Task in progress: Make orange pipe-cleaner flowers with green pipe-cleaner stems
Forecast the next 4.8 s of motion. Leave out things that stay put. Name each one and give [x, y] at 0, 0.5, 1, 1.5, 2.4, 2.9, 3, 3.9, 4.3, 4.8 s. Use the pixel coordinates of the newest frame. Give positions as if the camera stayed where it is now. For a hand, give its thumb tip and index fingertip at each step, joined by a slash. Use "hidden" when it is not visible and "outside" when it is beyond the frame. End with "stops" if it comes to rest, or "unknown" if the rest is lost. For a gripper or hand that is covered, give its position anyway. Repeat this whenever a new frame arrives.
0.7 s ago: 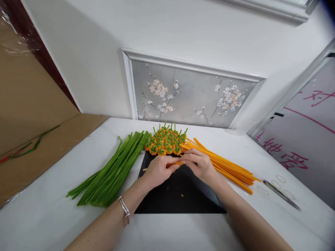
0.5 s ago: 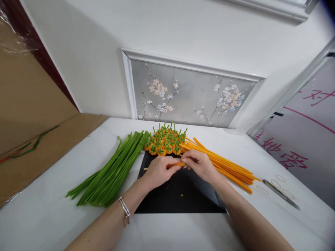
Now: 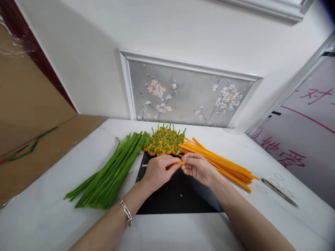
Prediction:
orange pipe cleaner coil: [181, 163] [181, 161] [177, 163] [179, 160] [174, 160] [174, 161] [175, 161] [175, 164] [175, 164] [179, 162]
left hand: [179, 164]/[183, 163] [180, 162]/[185, 159] [180, 161]/[181, 169] [183, 161]/[184, 166] [178, 162]/[178, 153] [176, 165]/[177, 163] [174, 164]/[175, 165] [172, 165]/[176, 165] stops
right hand: [182, 159]/[184, 160] [183, 157]/[184, 157] [183, 160]/[178, 158] [183, 159]/[181, 160] [185, 154]/[183, 155] [185, 157]/[183, 157] [185, 157]/[182, 155] [181, 165]/[176, 163] [182, 163]/[177, 162] [184, 164]/[180, 153]

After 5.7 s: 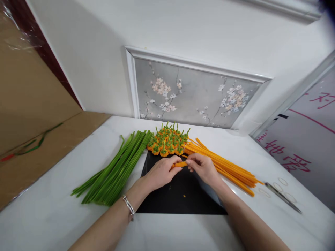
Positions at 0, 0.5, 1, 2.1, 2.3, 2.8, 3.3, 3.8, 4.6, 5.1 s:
left hand: [181, 168]/[183, 165] [178, 168]/[178, 170] [176, 166]/[179, 169] [177, 165]/[177, 168] [178, 166]/[177, 165] [177, 165]/[176, 157] [176, 163]/[177, 162] [178, 165]/[178, 160] [179, 165]/[179, 159] [181, 166]/[179, 156]

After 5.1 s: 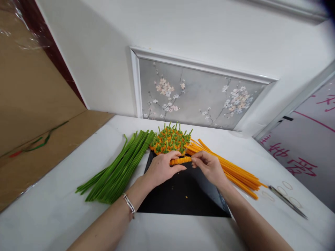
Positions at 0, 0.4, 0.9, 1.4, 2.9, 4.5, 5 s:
orange pipe cleaner coil: [181, 161] [180, 161] [180, 165] [181, 165] [173, 167] hidden hidden
thin wooden stick: hidden hidden hidden [165, 167] [187, 167] [205, 173] [205, 173]
left hand: [183, 167]/[182, 156] [182, 164]/[183, 157] [187, 171]/[187, 159] [184, 168]/[181, 166] [180, 168]/[178, 172] unknown
right hand: [192, 158]/[192, 160] [192, 158]/[192, 161] [189, 161]/[189, 163] [188, 163]/[184, 165] [194, 166]/[194, 172] [125, 172]/[124, 175] [114, 177]/[115, 179]

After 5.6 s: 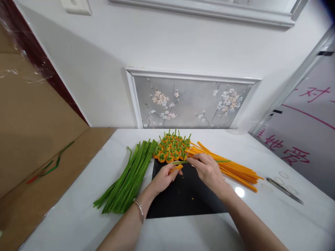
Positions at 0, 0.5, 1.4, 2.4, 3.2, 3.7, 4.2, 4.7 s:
orange pipe cleaner coil: [176, 168] [174, 167] [178, 171] [180, 172] [185, 169] [183, 169] [182, 171] [180, 172]
green pipe cleaner: [200, 161] [211, 164] [208, 167] [206, 169] [206, 169] [206, 170] [204, 171] [200, 172]
right hand: [193, 163]/[186, 161] [203, 162]/[197, 163] [196, 167]/[191, 169] [194, 170]/[188, 167] [198, 168]/[194, 168] [201, 169]/[197, 170] [200, 170]/[195, 170] [196, 172]/[192, 174]

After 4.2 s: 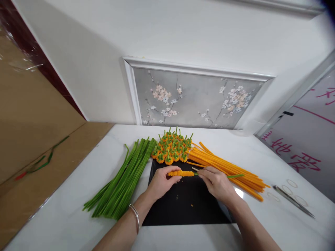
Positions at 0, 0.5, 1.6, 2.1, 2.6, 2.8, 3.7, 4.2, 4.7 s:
orange pipe cleaner coil: [181, 174] [179, 175] [189, 171] [188, 173] [188, 177] stops
green pipe cleaner: [206, 175] [201, 177] [204, 172] [202, 172] [200, 173] stops
left hand: [180, 176]/[181, 170] [182, 176]/[182, 172] [181, 179]/[181, 167] [180, 177]/[182, 173] [183, 180]/[185, 170] [185, 179]/[187, 177] [185, 178]/[188, 181] [187, 183]/[189, 174] [188, 183]/[190, 170]

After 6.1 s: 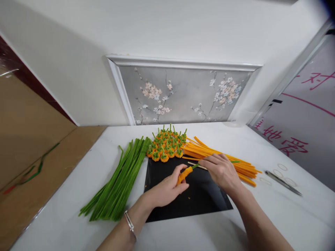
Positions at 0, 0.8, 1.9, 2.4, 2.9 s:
orange pipe cleaner coil: [184, 174] [186, 178] [176, 158] [179, 161] [174, 158]
green pipe cleaner: [196, 166] [189, 175] [188, 157] [192, 163] [188, 161]
left hand: [187, 182]/[189, 168] [187, 173]/[188, 182] [175, 169]/[174, 156] [179, 168]/[177, 159] [174, 162]/[171, 157]
right hand: [204, 163]/[198, 164] [194, 170]/[190, 174] [197, 171]/[188, 167] [193, 174]/[189, 178] [192, 176]/[189, 181]

